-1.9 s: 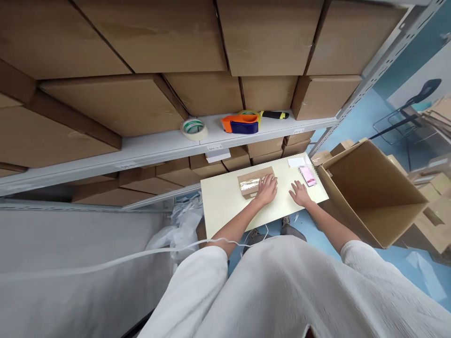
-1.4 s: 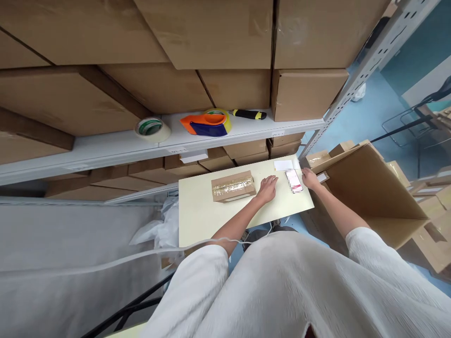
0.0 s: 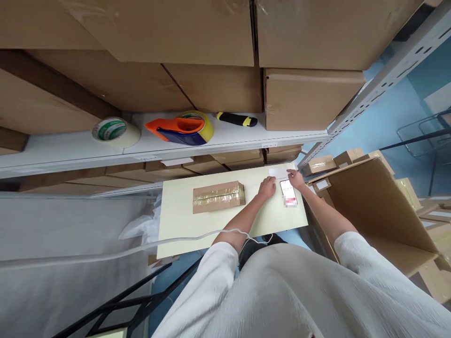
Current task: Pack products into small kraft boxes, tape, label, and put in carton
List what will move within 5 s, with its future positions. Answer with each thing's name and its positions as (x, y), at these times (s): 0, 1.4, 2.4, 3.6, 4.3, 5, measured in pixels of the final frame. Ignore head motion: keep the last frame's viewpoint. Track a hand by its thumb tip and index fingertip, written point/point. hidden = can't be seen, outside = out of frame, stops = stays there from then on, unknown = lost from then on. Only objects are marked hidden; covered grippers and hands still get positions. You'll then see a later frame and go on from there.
white shipping label: (280, 172) (278, 172) (253, 171) (211, 197) (218, 199) (219, 199)
left hand: (273, 185)/(277, 179) (266, 175)/(271, 173) (250, 177)/(254, 172) (195, 204)/(189, 186) (204, 204)/(203, 188) (205, 211)/(207, 196)
right hand: (290, 174)/(285, 171) (292, 176)/(285, 172) (283, 179)/(282, 175) (224, 201)/(227, 194) (230, 201)/(229, 190) (223, 211)/(231, 191)

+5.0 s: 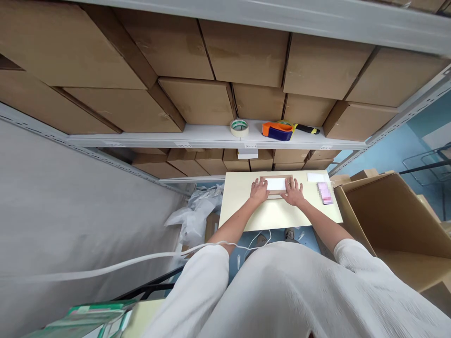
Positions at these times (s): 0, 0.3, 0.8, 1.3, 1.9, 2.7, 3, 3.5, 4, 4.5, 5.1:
small taped kraft box: (276, 187) (276, 190) (282, 200) (318, 211) (385, 227) (403, 229) (397, 230) (375, 218) (353, 218) (347, 212) (347, 212)
white shipping label: (276, 184) (276, 188) (283, 198) (319, 209) (386, 225) (405, 229) (400, 230) (377, 218) (355, 217) (348, 211) (348, 211)
left hand: (267, 191)/(268, 181) (270, 199)/(269, 183) (270, 208)/(279, 188) (305, 216)/(318, 197) (371, 229)/(393, 214) (387, 219)/(404, 213) (374, 219)/(380, 216) (365, 215)/(370, 217) (348, 218)/(351, 219) (342, 217)/(345, 218) (352, 216)/(355, 217)
right hand: (280, 193)/(285, 179) (280, 199)/(284, 183) (291, 212)/(291, 191) (326, 227)/(331, 204) (391, 245)/(404, 225) (403, 241)/(417, 230) (399, 239)/(410, 231) (377, 226)/(383, 220) (355, 224)/(359, 220) (341, 215)/(343, 213) (353, 220)/(355, 221)

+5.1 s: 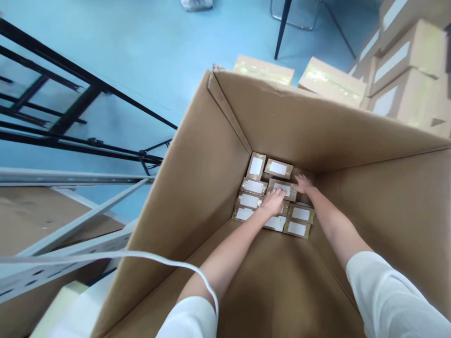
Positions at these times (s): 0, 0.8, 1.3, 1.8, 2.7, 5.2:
left hand: (281, 202)/(287, 193) (297, 260)/(303, 231) outside/(319, 332) unknown
right hand: (292, 185)/(295, 176) (345, 229)/(337, 211) outside/(361, 308) unknown

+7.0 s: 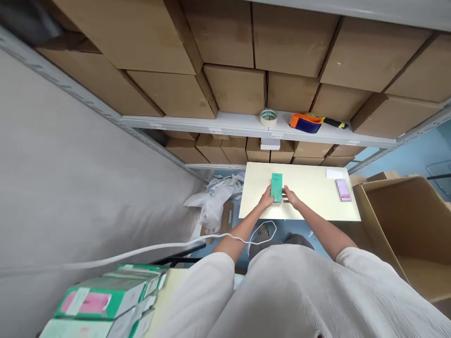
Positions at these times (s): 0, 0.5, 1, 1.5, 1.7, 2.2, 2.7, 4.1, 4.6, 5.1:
green product box: (276, 187) (275, 184) (274, 181) (270, 178) (270, 178) (268, 178) (267, 179) stops
left hand: (277, 197)/(275, 184) (273, 196)/(269, 184) (269, 182)/(265, 172) (266, 181)/(264, 169) (265, 181)/(264, 169) (266, 184)/(265, 169) (268, 184)/(267, 169) (266, 184)/(266, 174) stops
right hand: (284, 184)/(278, 189) (280, 185)/(277, 189) (286, 176)/(282, 179) (272, 179)/(273, 170) (272, 180)/(276, 170) (273, 178)/(270, 170) (273, 180)/(270, 175) stops

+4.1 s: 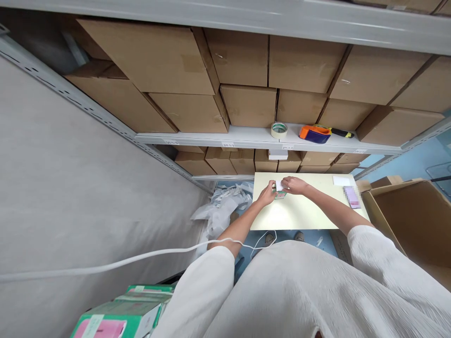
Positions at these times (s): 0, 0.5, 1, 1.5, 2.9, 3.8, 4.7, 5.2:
pale green bottle: hidden hidden hidden hidden (282, 189) (280, 187) (282, 173) (290, 174)
left hand: (278, 194)/(277, 184) (278, 194)/(277, 185) (277, 194)/(277, 185) (277, 195)/(278, 185) (279, 195)/(282, 187) (280, 196)/(277, 188) (278, 187)/(273, 170) (277, 185)/(278, 169)
right hand: (284, 189)/(283, 186) (286, 190)/(284, 187) (285, 189)/(284, 186) (286, 188)/(284, 187) (289, 184)/(285, 183) (280, 192)/(281, 184) (284, 170)/(285, 163) (294, 163)/(295, 159)

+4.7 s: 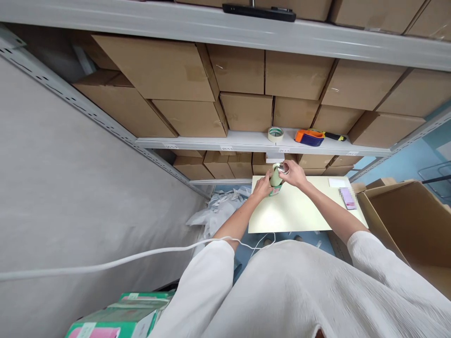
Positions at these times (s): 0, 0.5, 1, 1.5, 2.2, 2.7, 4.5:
pale green bottle: (278, 175) (286, 176) (290, 177) (293, 176) (292, 179) (292, 181) (294, 177)
left hand: (275, 189)/(270, 172) (274, 186)/(275, 171) (294, 182)/(290, 174) (298, 186)/(291, 175) (297, 188)/(291, 178) (298, 186)/(293, 179) (293, 168)/(293, 175)
right hand: (280, 172)/(281, 165) (290, 165)/(291, 161) (297, 163)/(294, 159) (297, 163)/(299, 160) (296, 163)/(300, 165) (296, 166)/(298, 163) (298, 171)/(299, 174)

